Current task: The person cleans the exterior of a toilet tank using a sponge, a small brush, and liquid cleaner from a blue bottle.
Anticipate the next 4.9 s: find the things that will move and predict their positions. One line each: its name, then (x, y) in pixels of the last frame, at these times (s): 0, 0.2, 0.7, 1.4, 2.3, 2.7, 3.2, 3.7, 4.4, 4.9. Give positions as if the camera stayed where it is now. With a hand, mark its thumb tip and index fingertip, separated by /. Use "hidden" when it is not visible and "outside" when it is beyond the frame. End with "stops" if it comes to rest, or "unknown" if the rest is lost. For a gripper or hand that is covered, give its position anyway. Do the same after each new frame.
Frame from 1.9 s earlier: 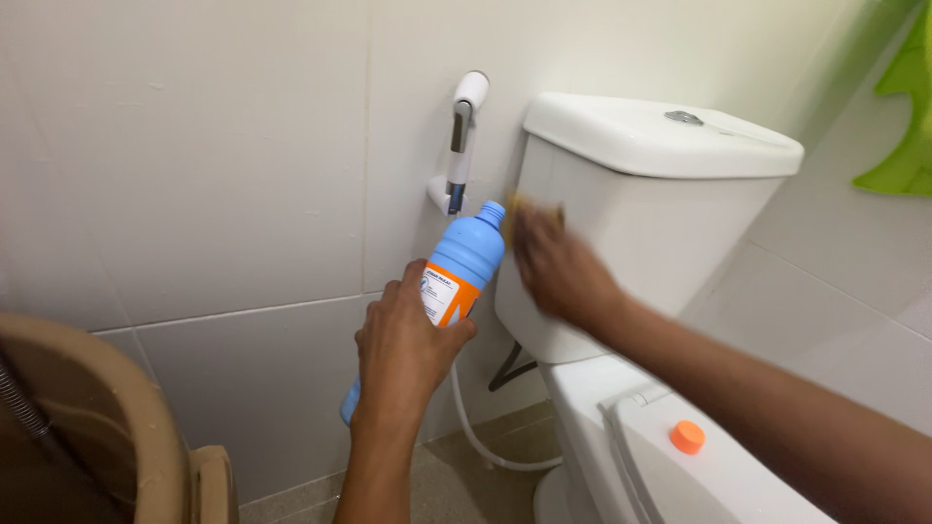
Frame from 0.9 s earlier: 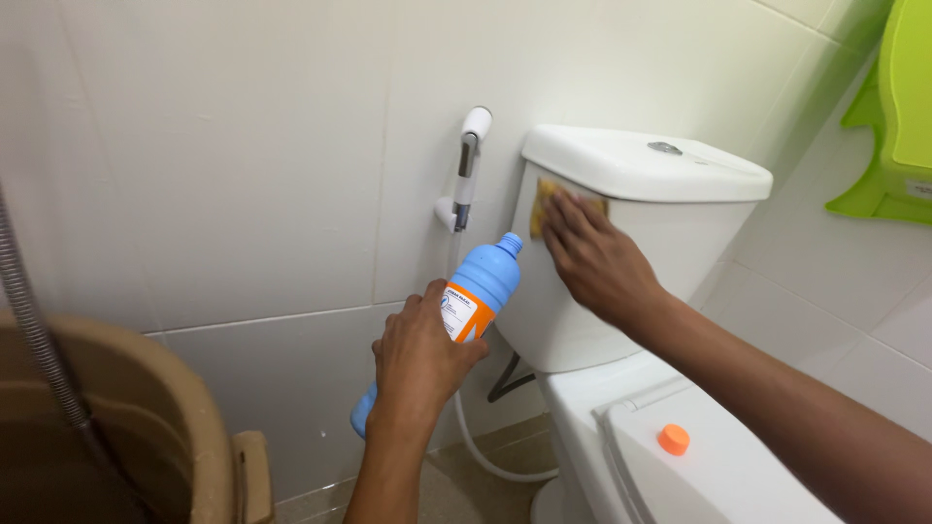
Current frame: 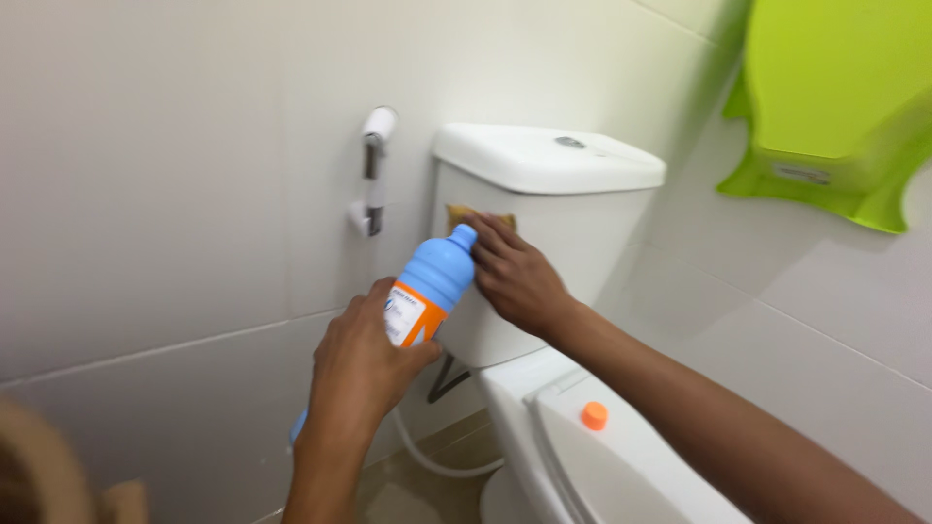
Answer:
blue cleaner bottle: (402, 323) (415, 309) (405, 308) (403, 311) (410, 311) (411, 309) (421, 308) (415, 310) (416, 306) (425, 295)
yellow sponge: (479, 221) (471, 249) (452, 312) (483, 248) (490, 295) (466, 313) hidden hidden (516, 247) (502, 252)
left hand: (433, 352)/(391, 277) (450, 338)/(408, 267) (440, 331)/(396, 268) (434, 338)/(391, 269) (441, 341)/(402, 276) (440, 339)/(392, 268) (454, 336)/(409, 266) (447, 339)/(401, 268) (449, 333)/(403, 265) (453, 325)/(403, 251)
right hand: (484, 283)/(471, 256) (459, 337)/(454, 329) (463, 360)/(457, 336) (456, 305)/(448, 287) (479, 341)/(462, 313) (456, 358)/(446, 338) (422, 340)/(407, 319) (441, 343)/(431, 327) (520, 299)/(490, 270) (482, 301)/(471, 283)

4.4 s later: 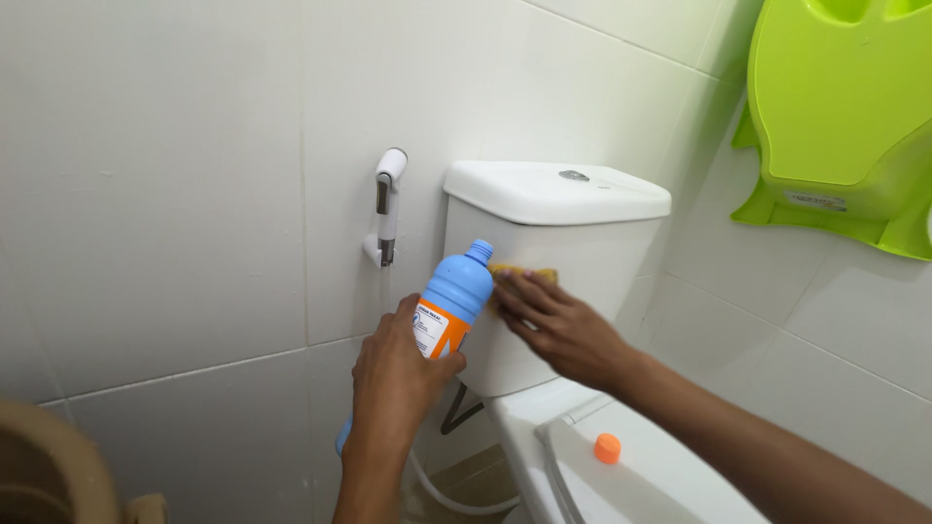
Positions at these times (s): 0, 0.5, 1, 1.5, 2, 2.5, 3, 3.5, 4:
yellow sponge: (523, 279) (510, 284) (503, 277) (496, 270) (489, 264) (626, 361) (509, 329) (504, 312) (500, 297)
left hand: (460, 364)/(416, 299) (464, 355)/(416, 286) (466, 358)/(417, 289) (454, 358)/(406, 289) (451, 356)/(402, 291) (460, 359)/(417, 292) (463, 358)/(418, 281) (473, 365)/(430, 287) (448, 364)/(402, 291)
right hand: (527, 330)/(498, 302) (492, 332)/(480, 315) (473, 342)/(466, 331) (472, 345)/(465, 329) (463, 315)/(459, 297) (657, 394)/(610, 369) (546, 338)/(509, 313) (490, 362)/(478, 350) (489, 337)/(471, 307)

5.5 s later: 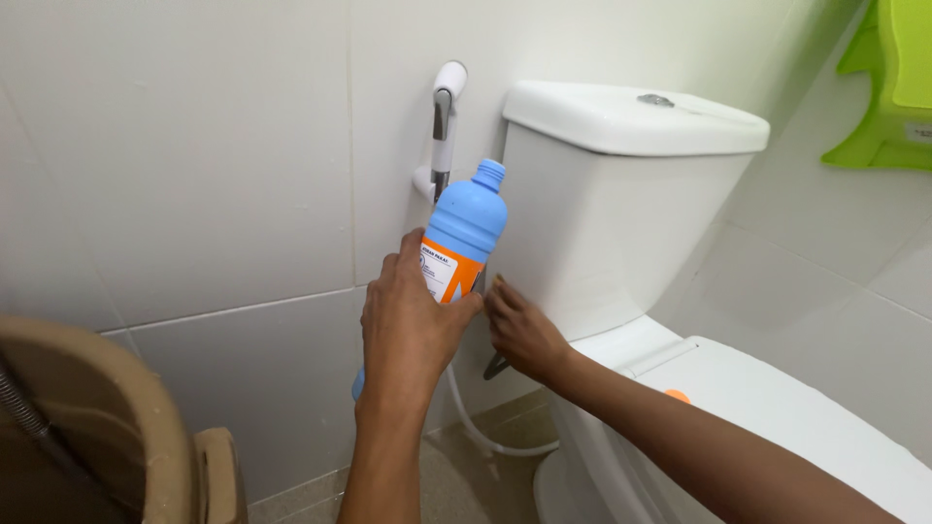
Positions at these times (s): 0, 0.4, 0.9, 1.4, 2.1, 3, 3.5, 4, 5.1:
blue cleaner bottle: (440, 274) (459, 270) (513, 283) (581, 300) (784, 148) (839, 96) (862, 85) (895, 87) (775, 252)
yellow sponge: (498, 285) (614, 247) (602, 305) (653, 262) (724, 200) (718, 114) (675, 95) (699, 143) (664, 208)
left hand: (474, 297)/(420, 226) (492, 300)/(450, 230) (540, 320)/(507, 246) (611, 327)/(569, 248) (850, 156)/(720, 119) (894, 100)/(761, 82) (906, 85)/(793, 77) outside/(818, 72) (795, 240)/(746, 250)
right hand: (502, 330)/(501, 307) (637, 264)/(627, 241) (598, 299)/(586, 292) (657, 256)/(658, 253) (723, 202)/(721, 202) (728, 99)/(705, 110) (688, 88)/(667, 95) (712, 147)/(681, 147) (674, 209)/(649, 193)

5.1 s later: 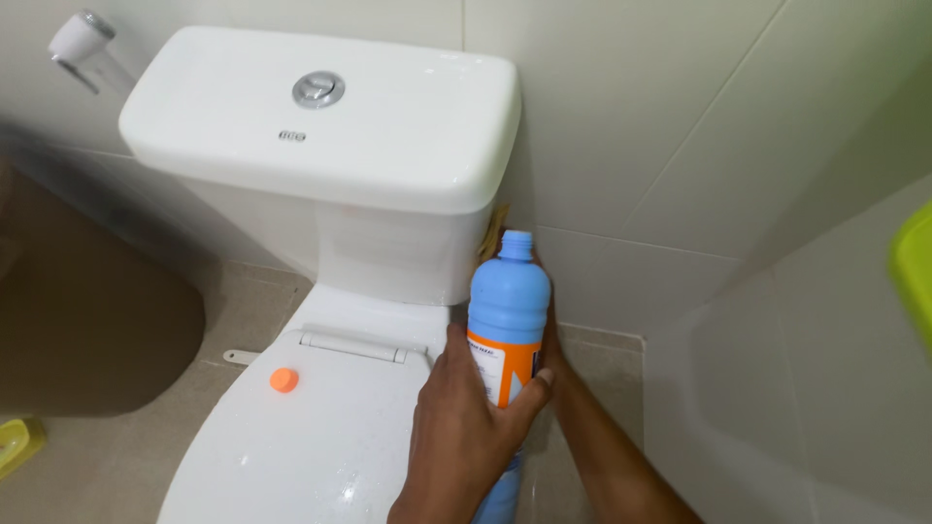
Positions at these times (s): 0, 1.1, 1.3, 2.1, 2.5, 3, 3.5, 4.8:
blue cleaner bottle: (502, 371) (544, 360) (603, 325) (631, 296) (632, 290) (638, 310) (627, 326) (384, 439)
yellow sponge: (494, 233) (494, 249) (494, 251) (484, 233) (495, 227) (487, 239) (486, 252) (501, 212)
left hand: (547, 381)/(486, 344) (569, 344)/(537, 328) (604, 302)/(584, 281) (593, 265)/(608, 248) (600, 260)/(611, 253) (584, 281)/(611, 259) (588, 293)/(607, 273) (398, 412)/(375, 394)
right hand: (495, 241)/(500, 204) (555, 279)/(520, 260) (522, 260)/(517, 232) (488, 250)/(501, 208) (498, 243)/(512, 204) (491, 255)/(486, 219) (507, 267)/(520, 232) (510, 213)/(499, 186)

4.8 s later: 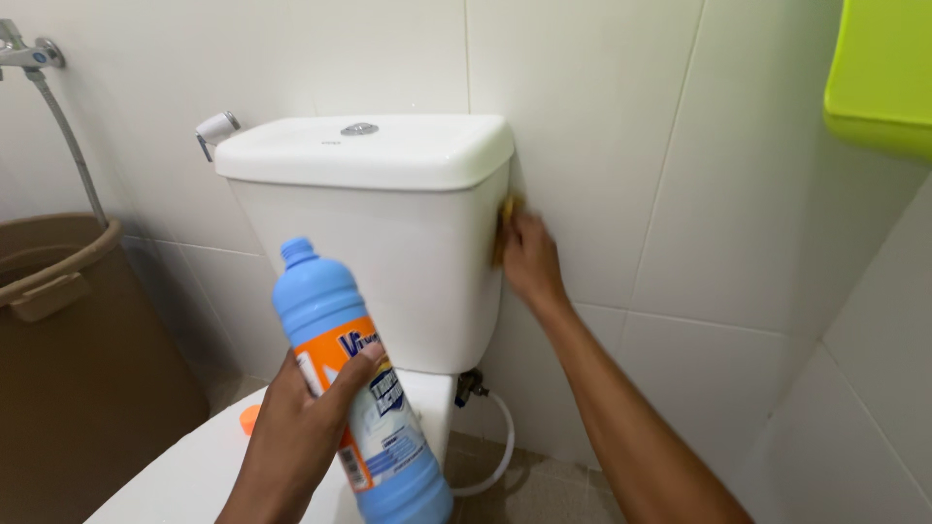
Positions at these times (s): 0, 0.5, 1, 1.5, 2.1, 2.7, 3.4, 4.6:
blue cleaner bottle: (363, 393) (410, 383) (334, 328) (334, 334) (329, 342) (332, 343) (331, 352) (429, 349)
yellow sponge: (507, 226) (504, 189) (489, 238) (499, 198) (495, 175) (483, 188) (473, 204) (505, 184)
left hand: (383, 337)/(363, 350) (450, 357)/(401, 334) (376, 325)/(323, 301) (375, 328)/(322, 307) (373, 341)/(317, 314) (372, 340)/(316, 310) (372, 344)/(313, 314) (467, 348)/(415, 306)
right hand: (514, 220)/(505, 206) (497, 211)/(497, 200) (482, 251)/(493, 234) (485, 228)/(492, 209) (422, 211)/(503, 187) (405, 226)/(498, 182) (427, 227)/(493, 187) (483, 194)/(511, 178)

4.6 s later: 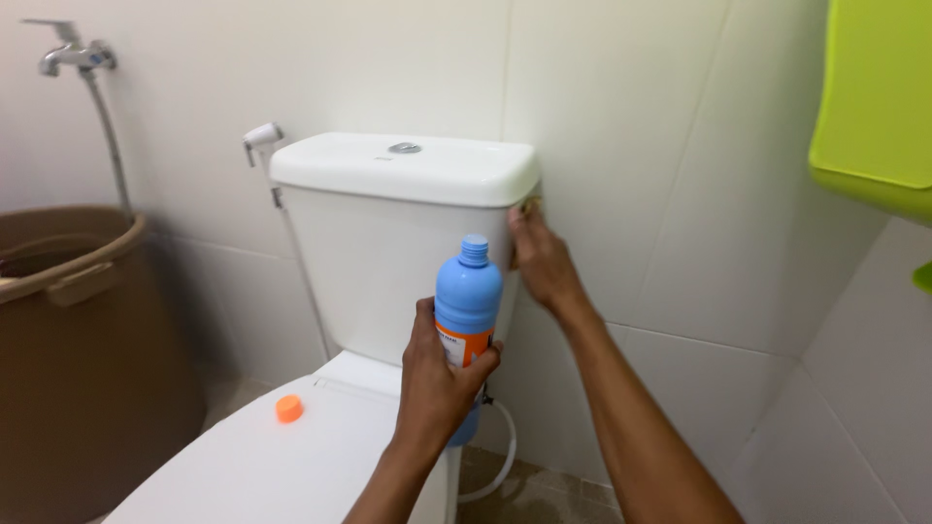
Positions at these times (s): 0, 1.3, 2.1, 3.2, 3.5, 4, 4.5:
blue cleaner bottle: (463, 345) (500, 327) (493, 333) (458, 355) (450, 352) (445, 348) (441, 352)
yellow sponge: (529, 210) (519, 248) (521, 254) (525, 247) (517, 297) (511, 288) (499, 345)
left hand: (497, 345)/(452, 308) (540, 322)/(489, 295) (533, 331)/(487, 302) (495, 350)/(451, 315) (489, 347)/(442, 319) (482, 346)/(434, 321) (479, 345)/(428, 319)
right hand: (512, 216)/(532, 205) (528, 263)/(520, 246) (524, 260)/(515, 259) (527, 266)/(523, 250) (524, 293)/(517, 271) (508, 318)/(517, 290) (505, 340)/(509, 307)

